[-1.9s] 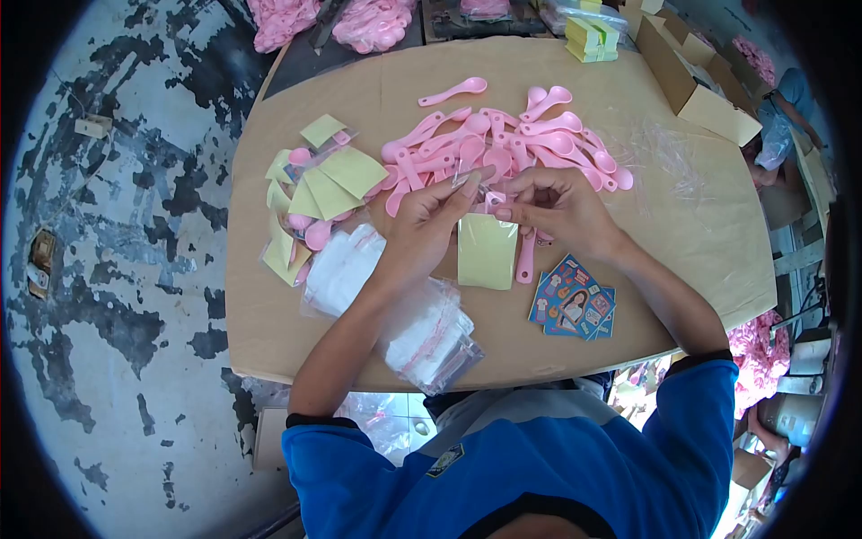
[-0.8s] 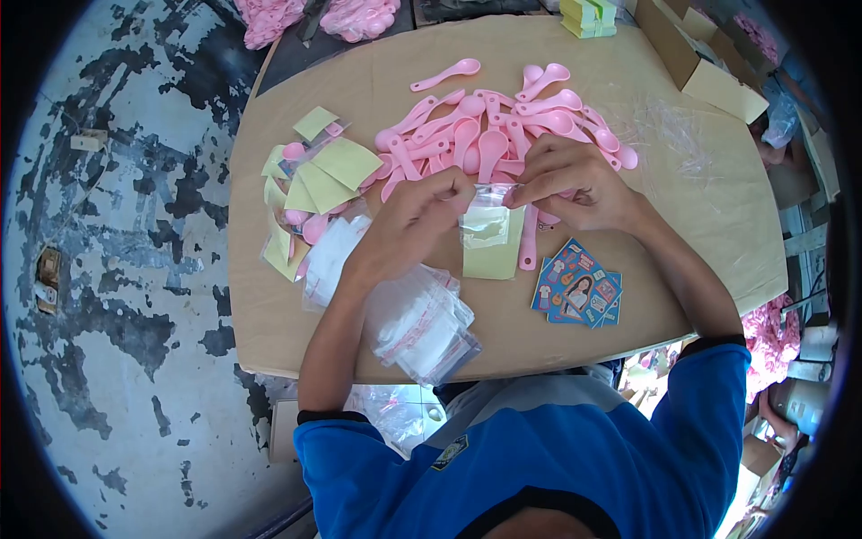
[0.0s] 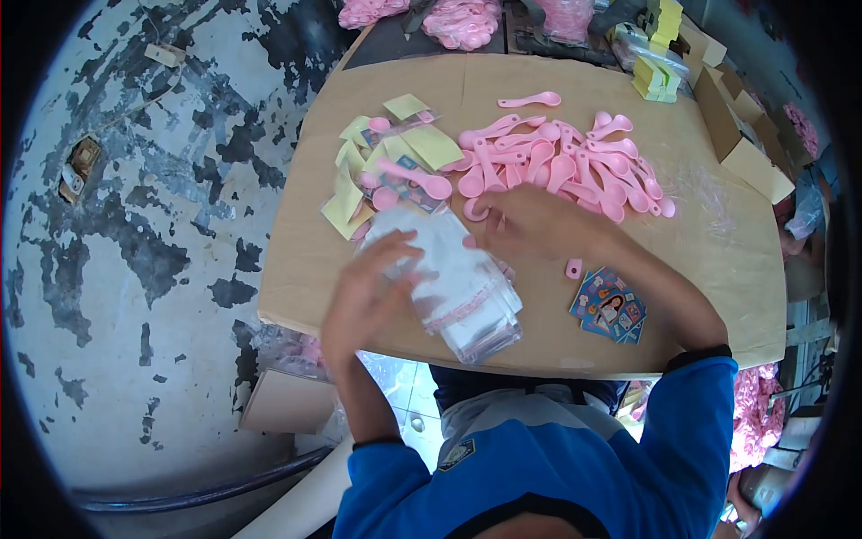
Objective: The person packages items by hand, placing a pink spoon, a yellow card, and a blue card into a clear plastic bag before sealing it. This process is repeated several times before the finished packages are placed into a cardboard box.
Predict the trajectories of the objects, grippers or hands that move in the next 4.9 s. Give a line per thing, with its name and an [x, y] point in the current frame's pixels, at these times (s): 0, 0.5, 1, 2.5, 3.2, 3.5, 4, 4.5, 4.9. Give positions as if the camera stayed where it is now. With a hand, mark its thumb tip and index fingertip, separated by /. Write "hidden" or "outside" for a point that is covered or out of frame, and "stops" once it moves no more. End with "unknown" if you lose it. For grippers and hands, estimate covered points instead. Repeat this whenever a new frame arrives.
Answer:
clear plastic bag: [451, 274] [459, 261] [537, 145] [535, 161] [521, 152] [528, 140] [525, 136] stops
blue picture card with yellow back: [610, 310] [610, 310] [610, 310] [553, 165] [486, 149] [482, 144] [482, 142] stops
pink plastic spoon: [575, 264] [575, 264] [575, 264] [575, 264] [575, 264] [576, 256] [577, 242] [622, 163] [621, 152]
left hand: [418, 280]/[416, 255] [450, 325]/[456, 301] [536, 140]/[556, 139] [545, 165]/[546, 150] [537, 156]/[526, 116] [535, 151]/[515, 111] [532, 148]/[514, 111] [519, 140]/[507, 107] [513, 134]/[508, 103]
right hand: [485, 243]/[484, 221] [497, 229]/[504, 227] [613, 272]/[617, 244] [576, 179]/[563, 171] [593, 217]/[584, 210] [579, 248]/[581, 231] [596, 259]/[591, 244] [649, 158]/[638, 150] [644, 160]/[638, 141]

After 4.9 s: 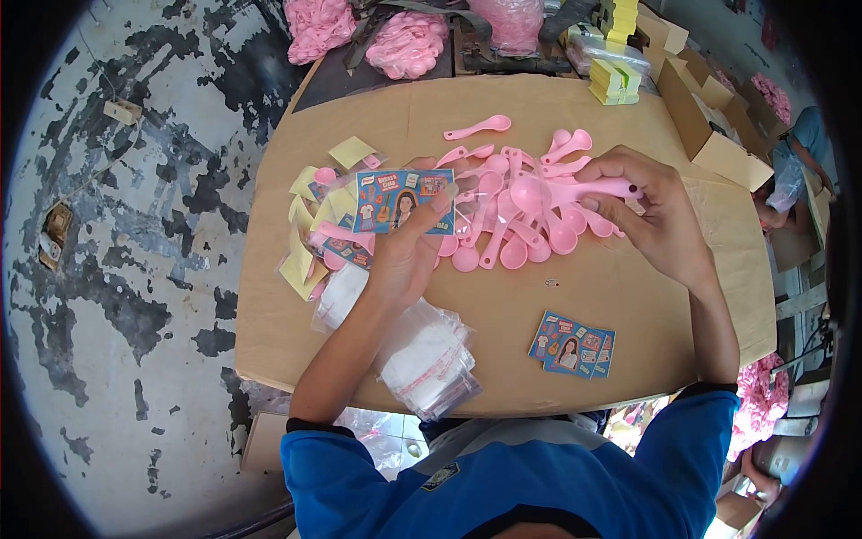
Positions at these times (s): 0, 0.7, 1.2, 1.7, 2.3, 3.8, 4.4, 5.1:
clear plastic bag: [444, 199] [621, 171] [521, 271] [504, 270] [520, 271] [497, 261] [507, 267] [511, 267]
blue picture card with yellow back: [405, 201] [573, 178] [520, 282] [512, 300] [528, 302] [497, 281] [507, 283] [512, 275]
pink plastic spoon: [568, 191] [670, 179] [529, 289] [503, 280] [551, 254] [528, 244] stops
left hand: [439, 195]/[433, 157] [405, 166]/[429, 148] [536, 289]/[520, 198] [531, 308]/[534, 230] [522, 269]/[535, 247] [487, 215]/[508, 211] [497, 228]/[514, 223] [511, 241]/[525, 227]
right hand: [593, 202]/[585, 180] [681, 169]/[677, 159] [555, 249]/[549, 235] [547, 217]/[525, 166] [546, 210]/[539, 157] [667, 168]/[652, 153] [536, 248]/[527, 228] [557, 242]/[542, 232]

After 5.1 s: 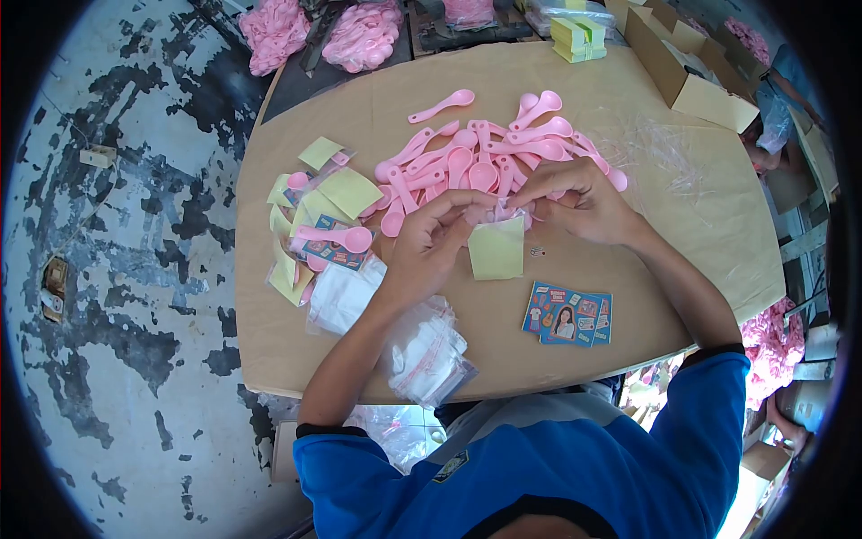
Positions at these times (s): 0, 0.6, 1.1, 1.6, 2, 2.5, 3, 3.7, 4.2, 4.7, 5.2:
clear plastic bag: [497, 241] [511, 256] [514, 257] [405, 181] [292, 179] stops
blue picture card with yellow back: [497, 249] [512, 264] [514, 265] [405, 183] [292, 179] stops
pink plastic spoon: [504, 212] [521, 221] [516, 223] hidden hidden hidden hidden hidden hidden hidden hidden
clear plastic bag: hidden hidden hidden hidden [367, 334] [377, 319] [405, 341] [471, 304] [540, 287] [489, 341] [493, 338]
blue picture card with yellow back: [575, 318] [575, 318] [575, 318] [575, 318] [575, 318] [575, 318] [575, 318] [575, 318] [575, 318] [584, 334] [578, 285]
clear plastic bag: hidden hidden hidden hidden hidden hidden hidden [459, 309] [445, 286] stops
left hand: [479, 215]/[493, 199] [474, 232]/[500, 230] [495, 258]/[469, 253] [273, 260]/[259, 214] [363, 349]/[362, 325] [404, 369]/[404, 350] [390, 365]/[370, 355] [423, 360]/[408, 341] [549, 371]/[544, 328] [476, 318]/[478, 276] [493, 303]/[497, 279]
right hand: [530, 210]/[512, 201] [557, 219]/[538, 218] [556, 207]/[538, 200] [421, 172]/[416, 155] [412, 309]/[415, 292] [423, 275]/[425, 267] [430, 294]/[433, 292] [513, 266]/[514, 266] [553, 228]/[542, 226] [595, 332]/[589, 292] [588, 297]/[584, 278]

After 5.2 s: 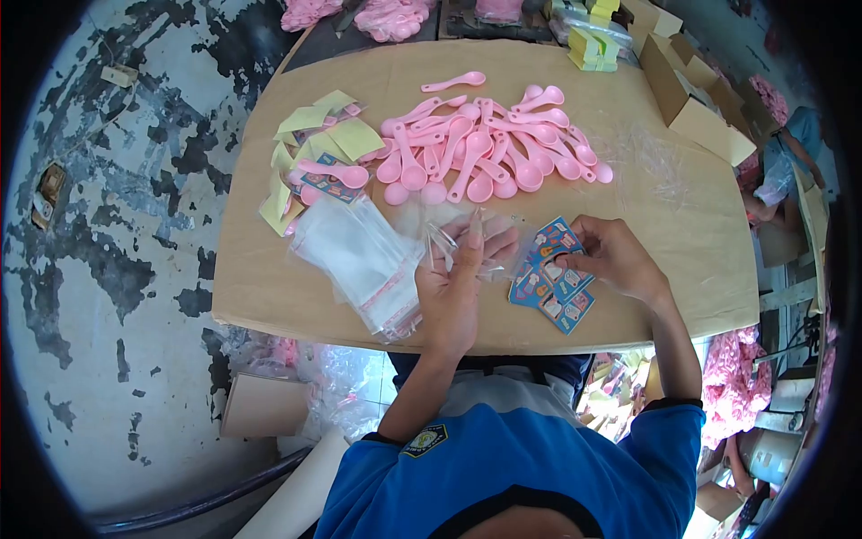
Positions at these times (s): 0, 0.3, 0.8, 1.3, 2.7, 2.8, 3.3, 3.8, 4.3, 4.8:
clear plastic bag: [469, 244] [465, 234] [482, 232] [497, 232] [482, 257] [468, 264] [397, 273] [443, 251] [520, 218] [603, 194]
blue picture card with yellow back: [554, 256] [554, 247] [535, 245] [526, 245] [452, 283] [436, 295] [362, 302] [394, 281] [455, 252] [575, 209]
pink plastic spoon: hidden hidden [579, 145] [579, 145] [579, 145] [579, 145] [590, 153] [573, 191] [560, 224] [580, 217]
left hand: [471, 234]/[478, 217] [465, 229]/[470, 213] [495, 232]/[494, 207] [499, 242]/[508, 226] [527, 280]/[477, 233] [514, 293]/[453, 244] [434, 296]/[369, 249] [461, 269]/[398, 221] [510, 256]/[455, 204] [552, 259]/[487, 179]
right hand: [562, 263]/[560, 247] [566, 242]/[559, 235] [548, 254]/[536, 246] [557, 247]/[542, 236] [568, 229]/[560, 230] [594, 185]/[587, 182] [581, 154]/[584, 158] [576, 211]/[556, 181] [580, 246]/[574, 212] [627, 218]/[630, 213]

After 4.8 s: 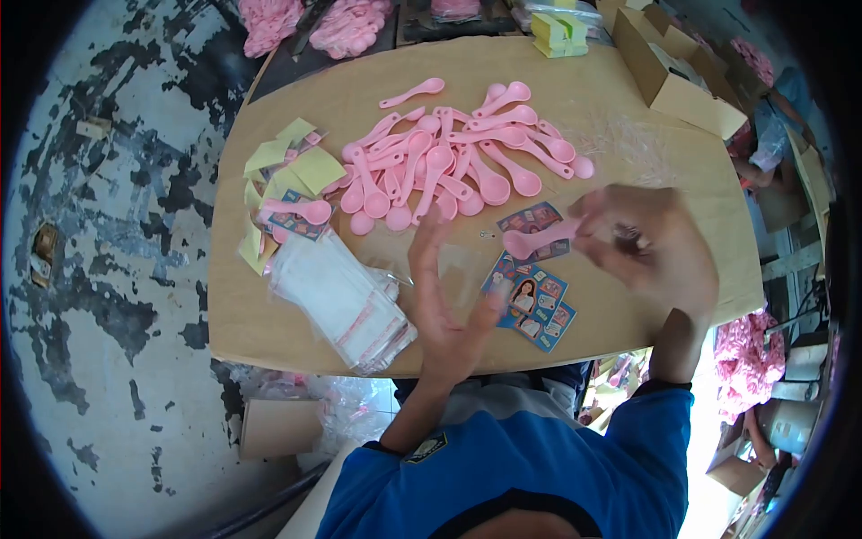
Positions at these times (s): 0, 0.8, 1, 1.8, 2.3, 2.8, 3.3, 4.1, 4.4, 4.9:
clear plastic bag: [545, 232] [506, 294] [510, 308] [505, 312] [503, 309] [506, 316] [491, 303] [488, 291] [485, 297] [497, 298]
blue picture card with yellow back: [535, 232] [506, 325] [510, 332] [499, 341] [495, 344] [500, 342] [489, 332] [491, 312] [488, 316] [496, 310]
pink plastic spoon: [541, 239] [515, 278] [521, 283] [516, 292] [507, 297] [515, 296] [489, 285] [478, 265] [477, 269] [489, 268]
left hand: [509, 292]/[431, 214] [487, 264]/[492, 233] [488, 265]/[486, 225] [494, 272]/[491, 225] [484, 275]/[483, 231] [492, 274]/[491, 230] [451, 264]/[455, 230] [451, 259]/[467, 235] [451, 262]/[467, 236] [469, 267]/[482, 247]
right hand: [595, 236]/[598, 230] [533, 229]/[524, 205] [520, 241]/[514, 217] [513, 241]/[515, 229] [563, 221]/[566, 203] [520, 238]/[522, 227] [695, 174]/[690, 167] [487, 273]/[474, 250] [492, 267]/[480, 254] [516, 255]/[497, 244]

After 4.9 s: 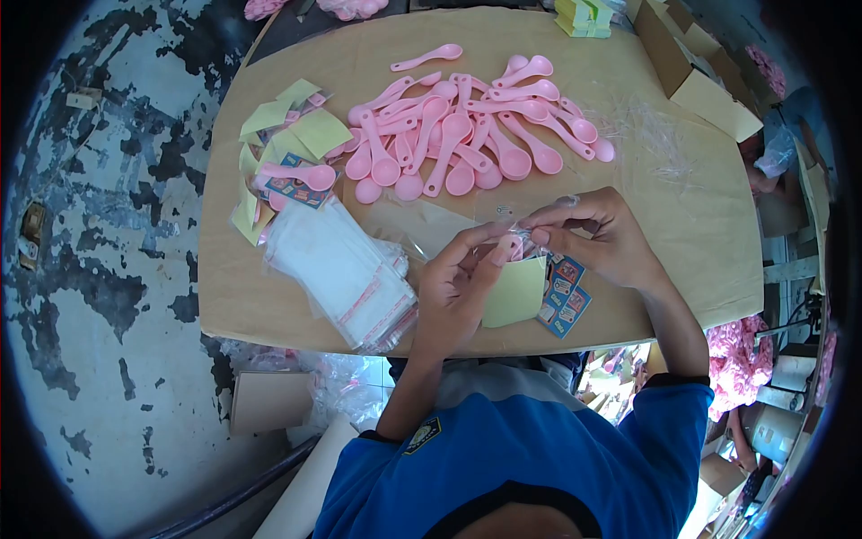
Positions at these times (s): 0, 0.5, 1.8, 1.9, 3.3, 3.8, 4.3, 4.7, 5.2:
clear plastic bag: [515, 279] [519, 291] [511, 330] [492, 300] [265, 102] stops
blue picture card with yellow back: [513, 292] [517, 302] [513, 341] [492, 310] [265, 99] stops
pink plastic spoon: [513, 248] [519, 255] [504, 298] [473, 284] hidden hidden hidden hidden hidden
clear plastic bag: [420, 229] [420, 229] [420, 229] [420, 229] [452, 255] [430, 250] [420, 248] [424, 247] [432, 242]
blue picture card with yellow back: hidden hidden hidden hidden [537, 264] [540, 226] [521, 237] [531, 229] [524, 251]
left hand: [495, 245]/[507, 225] [477, 269]/[497, 258] [491, 320]/[460, 269] [384, 327]/[344, 277] [444, 245]/[456, 216] [460, 249]/[445, 217] [437, 239]/[428, 209] [422, 235]/[411, 206] [465, 234]/[451, 204]
right hand: [543, 236]/[523, 223] [574, 255]/[553, 256] [525, 285]/[523, 280] [493, 273]/[488, 271] [540, 279]/[542, 228] [552, 234]/[549, 222] [539, 248]/[533, 231] [541, 237]/[535, 224] [536, 262]/[526, 249]

